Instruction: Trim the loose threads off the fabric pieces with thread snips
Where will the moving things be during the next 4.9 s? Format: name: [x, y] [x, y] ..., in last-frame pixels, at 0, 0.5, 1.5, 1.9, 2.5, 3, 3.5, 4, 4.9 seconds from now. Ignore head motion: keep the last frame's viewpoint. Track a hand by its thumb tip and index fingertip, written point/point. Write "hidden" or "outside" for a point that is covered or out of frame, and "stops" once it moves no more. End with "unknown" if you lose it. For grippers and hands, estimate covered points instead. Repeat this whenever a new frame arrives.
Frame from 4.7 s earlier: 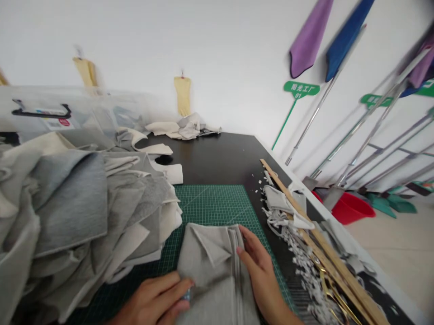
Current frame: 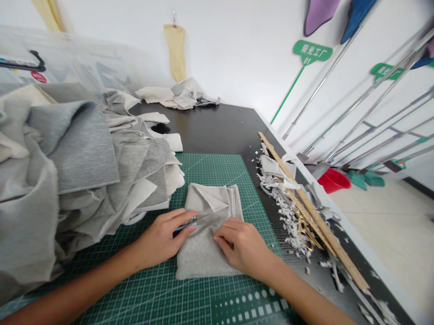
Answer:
blue thread snips: [193, 221] [191, 222] [204, 227] [196, 218] [201, 220] [199, 218] [201, 219] [203, 219] [204, 226]
left hand: [193, 225]/[200, 216] [193, 225]/[200, 215] [203, 234]/[212, 216] [201, 220]/[205, 217] [204, 227]/[206, 217] [204, 223]/[205, 220] [205, 223]/[207, 219] [206, 225]/[210, 217] [207, 227]/[213, 228]
right hand: [215, 237]/[213, 245] [308, 231]/[302, 228] [253, 212]/[246, 206] [250, 219]/[242, 214] [251, 220]/[242, 216] [250, 222]/[241, 215] [250, 223]/[240, 215] [251, 222]/[242, 214] [252, 221]/[243, 212]

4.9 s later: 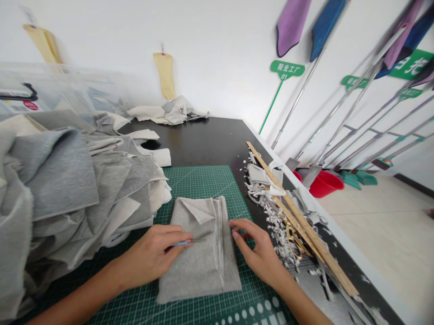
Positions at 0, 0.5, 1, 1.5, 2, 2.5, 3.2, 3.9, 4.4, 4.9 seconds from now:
blue thread snips: [186, 242] [186, 243] [182, 246] [181, 239] [183, 243] [189, 252] [187, 252] [165, 266] [147, 263] [139, 271]
folded gray fabric piece: [200, 247] [200, 248] [200, 247] [200, 248] [200, 248] [201, 247] [201, 247] [200, 249] [195, 245] [155, 172]
left hand: [189, 242]/[197, 243] [189, 249]/[197, 238] [186, 252]/[193, 244] [185, 243]/[191, 241] [188, 247]/[194, 237] [191, 257]/[198, 253] [190, 259]/[197, 252] [165, 275]/[175, 255] [144, 271]/[152, 257] [141, 280]/[148, 275]
right hand: [236, 232]/[227, 224] [236, 233]/[228, 224] [236, 234]/[229, 224] [236, 234]/[228, 223] [235, 234]/[227, 223] [235, 234]/[228, 223] [235, 234]/[228, 222] [235, 233]/[235, 212] [202, 224]/[221, 193] [195, 151]/[209, 148]

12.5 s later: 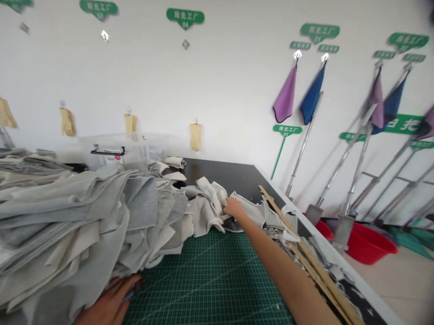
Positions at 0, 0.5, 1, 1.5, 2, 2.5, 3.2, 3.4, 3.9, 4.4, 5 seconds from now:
blue thread snips: [134, 290] [135, 291] [136, 293] [138, 292] [140, 284] [142, 274] [176, 297] [175, 300] [179, 301] [177, 297] [176, 292]
bunch of white and gray fabric pieces: [220, 208] [221, 214] [228, 220] [231, 234] stops
gray fabric square: hidden hidden [197, 200] [208, 201] outside outside [179, 323] [182, 318] [183, 316] [180, 318] outside
right hand: [224, 206]/[226, 201] [220, 201]/[223, 192] [202, 212]/[202, 206] [215, 195]/[218, 199] outside/[178, 320] outside/[187, 309] outside/[200, 307] outside/[200, 309] outside/[203, 297] [214, 317]/[202, 299] [203, 311]/[199, 321]

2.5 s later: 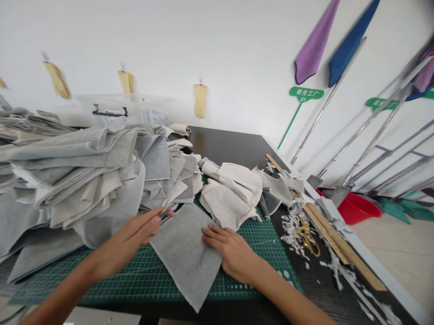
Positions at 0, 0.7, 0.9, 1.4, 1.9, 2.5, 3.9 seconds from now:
blue thread snips: [161, 214] [191, 232] [190, 233] [193, 235] [191, 232] [190, 229] [196, 234]
gray fabric square: [190, 251] [194, 247] [196, 244] [197, 243] [195, 245] [191, 250] [195, 246]
left hand: [160, 220]/[170, 213] [196, 240]/[201, 237] [194, 237]/[197, 238] [194, 237]/[201, 234] [191, 235]/[197, 235] [191, 233]/[197, 229] [194, 237]/[202, 233]
right hand: [224, 260]/[200, 240] [227, 265]/[211, 239] [228, 268]/[211, 240] [225, 255]/[213, 233] [222, 245]/[212, 234] [213, 242]/[209, 248] [274, 180]/[276, 184]

